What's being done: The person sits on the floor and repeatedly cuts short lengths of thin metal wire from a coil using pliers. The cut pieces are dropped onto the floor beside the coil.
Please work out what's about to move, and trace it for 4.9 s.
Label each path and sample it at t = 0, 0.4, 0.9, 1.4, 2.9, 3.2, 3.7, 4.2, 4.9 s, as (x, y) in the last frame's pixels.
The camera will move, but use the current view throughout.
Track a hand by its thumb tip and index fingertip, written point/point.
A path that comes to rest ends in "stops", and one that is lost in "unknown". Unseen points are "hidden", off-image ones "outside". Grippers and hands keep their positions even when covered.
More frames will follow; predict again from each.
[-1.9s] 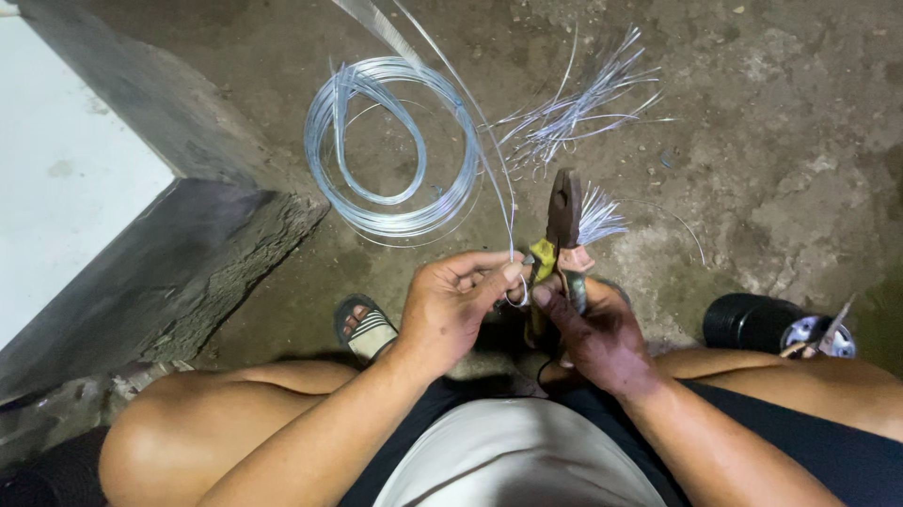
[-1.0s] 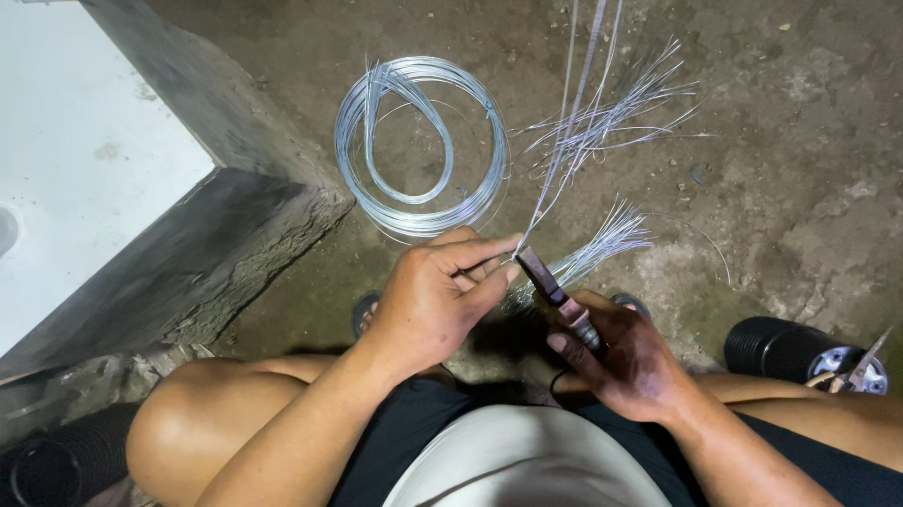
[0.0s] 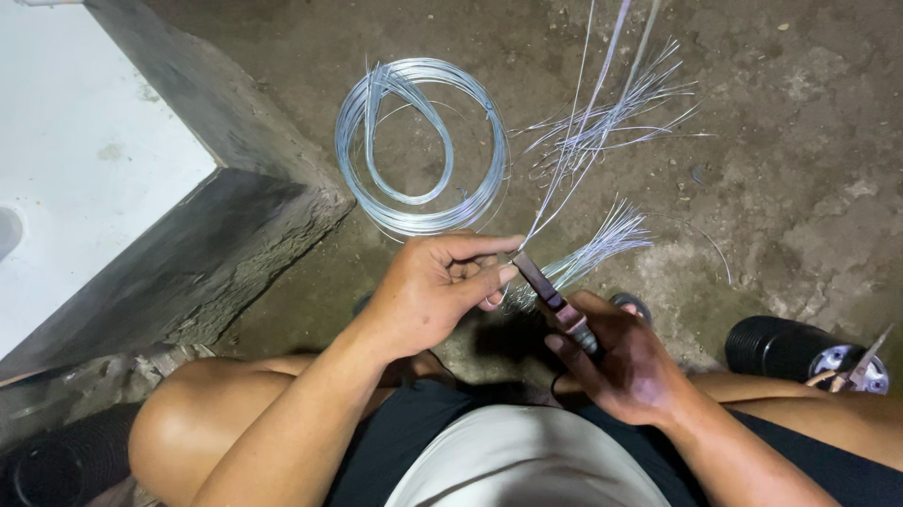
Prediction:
pliers with yellow and pink handles: (560, 308) (561, 311) (594, 260) (597, 249) (575, 292) (515, 353) (498, 364) (505, 346) (743, 212)
thin looped wire strands: (569, 158) (575, 159) (554, 159) (579, 165) (566, 128) (565, 106) (565, 106) (565, 106) hidden
small bunch of cut wires: (590, 246) (590, 246) (590, 246) (590, 246) (590, 246) (590, 246) (665, 230) (668, 227) (612, 229)
left hand: (511, 277)/(523, 244) (507, 279)/(523, 248) (520, 264)/(525, 249) (551, 287)/(558, 281) (533, 169)/(520, 155) (518, 263)/(519, 252) (515, 271)/(514, 266) (510, 247)/(510, 240) (482, 252)/(482, 243)
right hand: (552, 350)/(555, 335) (556, 352)/(555, 333) (563, 305)/(555, 300) (563, 299)/(560, 306) (552, 340)/(563, 335) (531, 396)/(522, 359) (524, 412)/(525, 378) (519, 389)/(518, 364) (715, 240)/(691, 246)

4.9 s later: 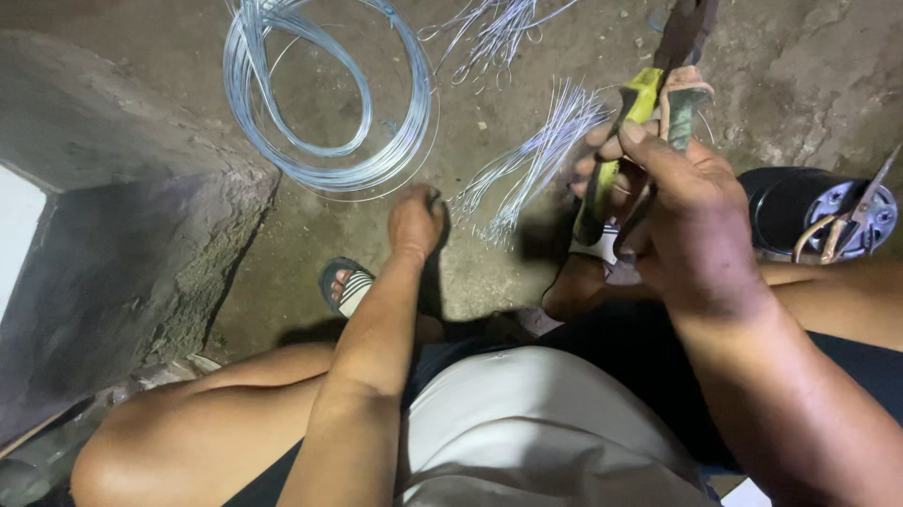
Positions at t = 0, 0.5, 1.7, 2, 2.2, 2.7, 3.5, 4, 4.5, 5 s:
pliers with yellow and pink handles: (663, 85) (600, 124) (525, 154) (508, 160) (494, 166) (495, 170) (551, 131) (564, 113) (552, 121) (481, 229)
thin looped wire strands: hidden (501, 163) (523, 30) (503, 34) (451, 66) (442, 69) (534, 60) (541, 91) (518, 138) (475, 36)
left hand: (437, 203)/(434, 193) (453, 214)/(452, 209) (427, 237)/(453, 244) (461, 251)/(468, 259) (461, 258)/(462, 272) (432, 261)/(445, 269) (461, 265)/(459, 237) (454, 274)/(412, 219) (445, 263)/(437, 236) (384, 225)/(392, 202)
right hand: (637, 132)/(611, 149) (582, 169)/(557, 173) (483, 219)/(475, 212) (482, 231)/(474, 237) (483, 235)/(479, 248) (484, 246)/(487, 261) (499, 203)/(488, 189) (510, 176)/(503, 170) (503, 182)/(493, 176) (483, 284)/(457, 264)

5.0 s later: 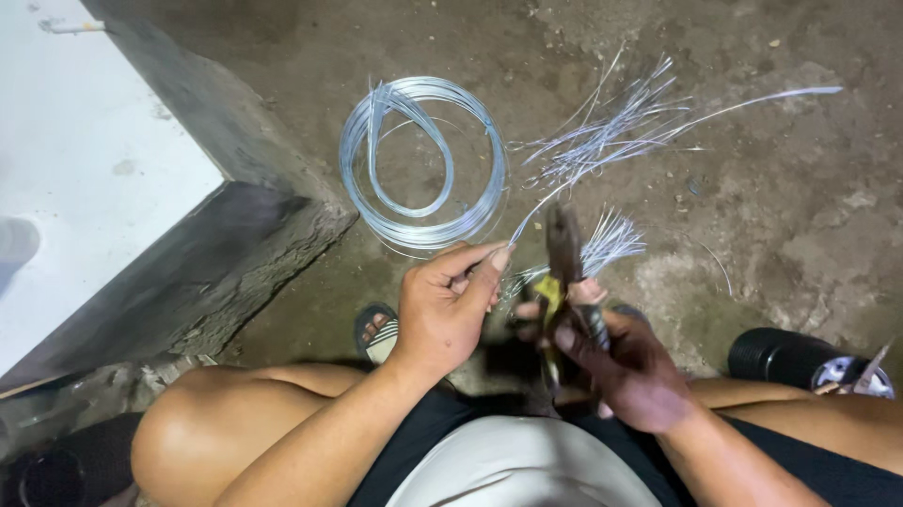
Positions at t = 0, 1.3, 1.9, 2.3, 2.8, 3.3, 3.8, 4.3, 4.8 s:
pliers with yellow and pink handles: (567, 289) (556, 322) (553, 321) (557, 322) (560, 326) (556, 322) stops
thin looped wire strands: (621, 155) (545, 225) (539, 222) (542, 230) (536, 233) (538, 228) (548, 226) (618, 205) (642, 192)
left hand: (502, 262)/(508, 248) (481, 282)/(489, 256) (478, 282)/(487, 245) (475, 285)/(488, 248) (486, 275)/(486, 261) (488, 276)/(484, 266) (488, 278)/(483, 275) (494, 279)/(501, 281) (489, 275)/(501, 283)
right hand: (561, 332)/(534, 312) (547, 356)/(547, 339) (547, 354)/(551, 330) (552, 355)/(555, 330) (557, 358)/(565, 333) (554, 352)/(560, 325) (539, 360)/(539, 325) (541, 361)/(538, 332) (536, 363)/(524, 319)

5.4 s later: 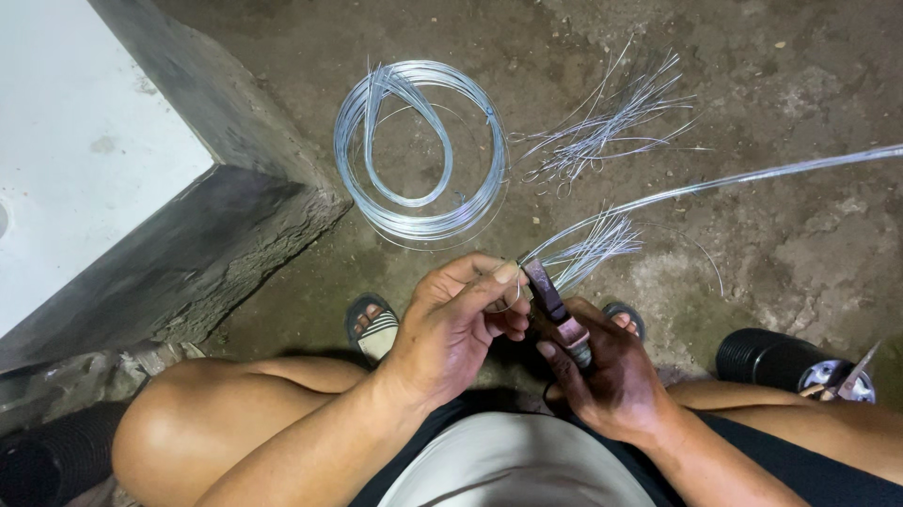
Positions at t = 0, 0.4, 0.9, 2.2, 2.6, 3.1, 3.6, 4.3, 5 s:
pliers with yellow and pink handles: (564, 325) (563, 324) (607, 269) (565, 316) (586, 329) (546, 368) (526, 383) (516, 377) (640, 280)
thin looped wire strands: (677, 192) (677, 191) (608, 126) (529, 184) (605, 119) hidden hidden hidden hidden
thin looped wire strands: hidden hidden hidden hidden hidden hidden (570, 237) (587, 242) (622, 257)
left hand: (498, 275)/(513, 286) (498, 274)/(513, 285) (509, 278)/(534, 271) (522, 266)/(524, 272) (563, 176)/(559, 183) (522, 229)/(523, 222) (509, 252)/(508, 246) (508, 283)/(501, 275) (507, 252)/(512, 257)
right hand: (543, 349)/(536, 319) (547, 344)/(539, 317) (566, 317)/(560, 307) (555, 348)/(563, 329) (576, 358)/(581, 333) (567, 411)/(563, 373) (555, 432)/(558, 399) (536, 419)/(535, 388) (598, 319)/(595, 327)

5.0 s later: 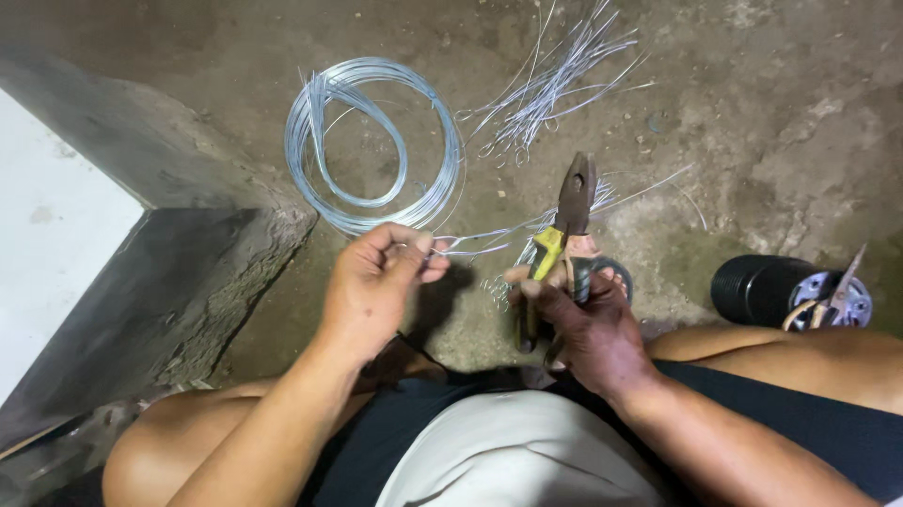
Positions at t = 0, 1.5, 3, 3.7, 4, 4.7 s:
pliers with yellow and pink handles: (566, 239) (574, 225) (550, 230) (541, 264) (522, 288) (523, 286)
thin looped wire strands: (543, 220) (606, 158) (588, 169) (497, 123) (519, 119) (551, 139)
left hand: (427, 239)/(435, 242) (452, 288)/(461, 287) (481, 302)/(476, 272) (424, 256)/(443, 245) (426, 270)/(433, 251) (426, 283)/(426, 254)
right hand: (531, 287)/(532, 296) (540, 265)/(524, 255) (511, 265)/(505, 249) (518, 302)/(512, 293) (512, 324)/(518, 306) (508, 337)/(506, 292)

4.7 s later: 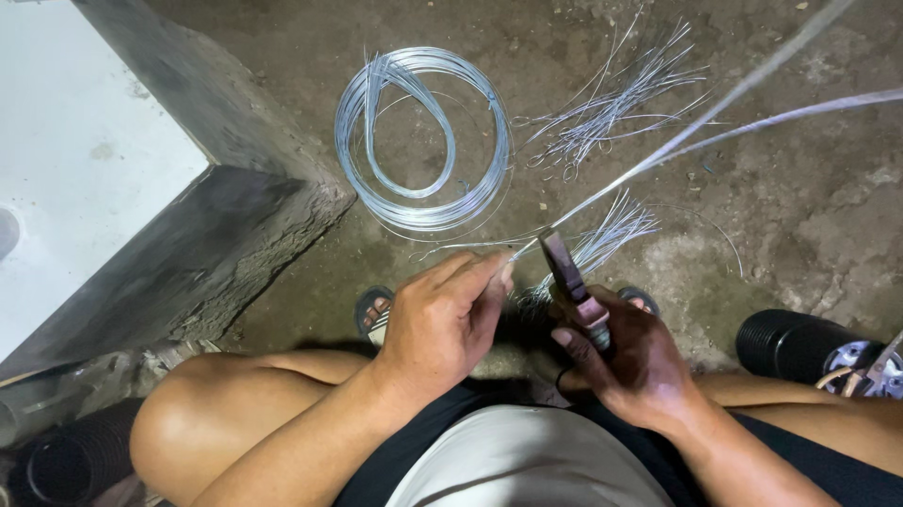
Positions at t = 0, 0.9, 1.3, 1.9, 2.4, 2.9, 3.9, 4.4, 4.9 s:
pliers with yellow and pink handles: (580, 301) (565, 317) (582, 305) (581, 306) (660, 249) (680, 238) (583, 293) (568, 315) (566, 317)
thin looped wire strands: (649, 162) (646, 141) (606, 138) (648, 149) (691, 203) (735, 269) (670, 154) (669, 174) (664, 178)
left hand: (501, 283)/(509, 255) (500, 280)/(512, 253) (499, 273)/(517, 267) (499, 287)/(511, 259) (515, 301)/(530, 266) (558, 316)/(561, 299) (499, 266)/(501, 248) (492, 278)/(497, 256) (495, 275)/(495, 256)
right hand: (558, 349)/(559, 304) (556, 347)/(556, 308) (564, 342)/(564, 310) (555, 348)/(554, 311) (616, 290)/(595, 264) (624, 276)/(607, 249) (570, 328)/(561, 332) (552, 350)/(549, 320) (552, 351)/(547, 322)

